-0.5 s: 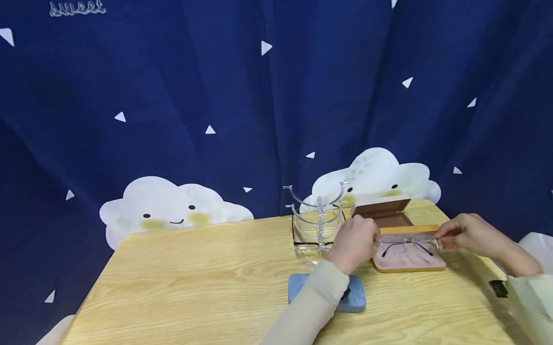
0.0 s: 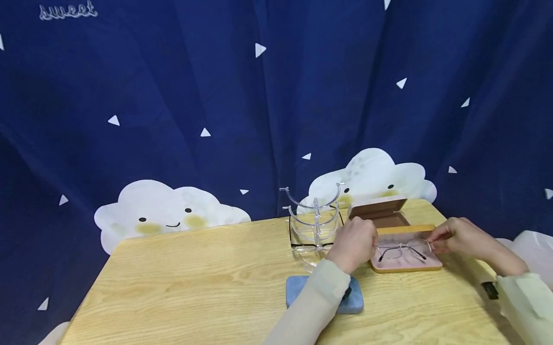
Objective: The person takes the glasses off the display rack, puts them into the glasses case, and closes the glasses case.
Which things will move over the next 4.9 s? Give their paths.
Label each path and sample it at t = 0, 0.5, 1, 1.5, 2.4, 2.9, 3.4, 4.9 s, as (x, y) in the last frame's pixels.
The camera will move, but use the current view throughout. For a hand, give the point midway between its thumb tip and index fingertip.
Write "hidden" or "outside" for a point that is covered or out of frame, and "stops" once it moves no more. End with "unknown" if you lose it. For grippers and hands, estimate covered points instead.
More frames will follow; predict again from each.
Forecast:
left hand: (373, 247) (372, 242) (373, 242) (371, 240) (370, 248) (372, 234) (375, 238) (385, 248)
right hand: (431, 248) (433, 249) (430, 249) (429, 252) (443, 249) (431, 232) (430, 238) (440, 241)

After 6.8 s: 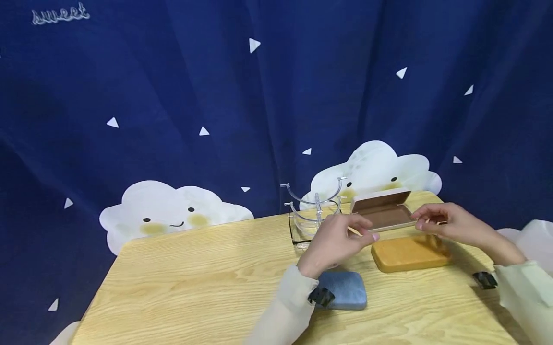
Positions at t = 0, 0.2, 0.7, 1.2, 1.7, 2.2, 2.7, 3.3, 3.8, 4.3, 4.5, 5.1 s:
black half-rim glasses: (304, 243) (304, 243) (304, 243) (304, 243) (321, 243) (322, 243) (317, 236) (315, 240) (309, 246) (299, 255) (299, 248) (306, 237)
left hand: (379, 232) (363, 233) (325, 231) (292, 235) (294, 239) (295, 240) (293, 232) (291, 234) (283, 229) (283, 227) (283, 218) (285, 214)
right hand: (417, 224) (397, 224) (369, 231) (353, 232) (351, 233) (350, 233) (351, 226) (358, 225) (362, 228) (370, 226) (373, 219) (373, 216)

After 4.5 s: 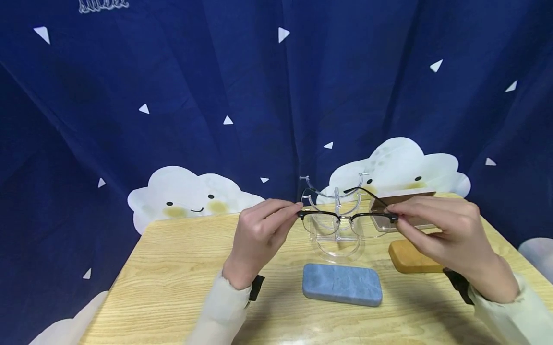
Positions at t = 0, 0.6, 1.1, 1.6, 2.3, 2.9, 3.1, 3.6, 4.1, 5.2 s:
black half-rim glasses: (347, 220) (346, 216) (346, 219) (347, 225) (348, 231) (347, 229) (349, 227) (352, 224) (348, 226) (346, 227)
left hand: (303, 210) (305, 206) (304, 207) (305, 209) (308, 213) (307, 213) (309, 214) (312, 219) (307, 216) (307, 222)
right hand: (397, 216) (397, 212) (396, 216) (397, 230) (396, 240) (397, 230) (398, 227) (400, 219) (392, 219) (385, 219)

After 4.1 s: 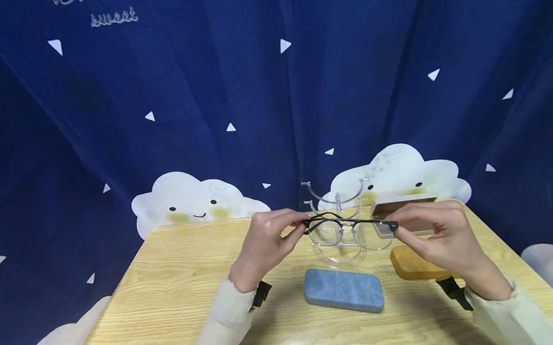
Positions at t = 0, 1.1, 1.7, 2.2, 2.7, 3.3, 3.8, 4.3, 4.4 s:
black half-rim glasses: (348, 229) (347, 230) (345, 230) (349, 231) (346, 230) (361, 224) (404, 225) (422, 218) (424, 218)
left hand: (308, 220) (308, 226) (307, 225) (313, 229) (309, 224) (324, 221) (367, 229) (386, 228) (387, 229)
right hand: (392, 222) (386, 223) (382, 223) (387, 223) (387, 223) (401, 221) (443, 216) (456, 207) (455, 207)

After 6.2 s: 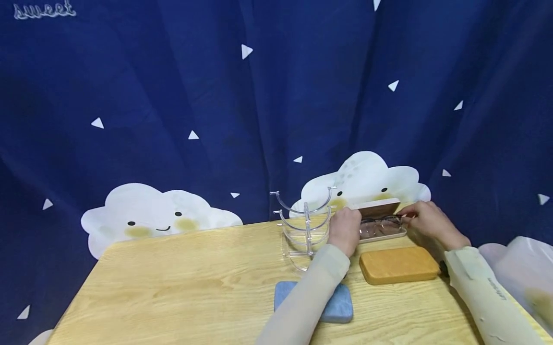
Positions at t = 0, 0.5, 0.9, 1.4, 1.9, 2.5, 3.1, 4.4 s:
white glasses case with brown lining: (378, 219) (378, 219) (378, 219) (378, 219) (378, 219) (387, 226) (393, 229) (396, 238)
left hand: (356, 223) (355, 223) (352, 225) (353, 226) (353, 230) (352, 212) (356, 221) (359, 239)

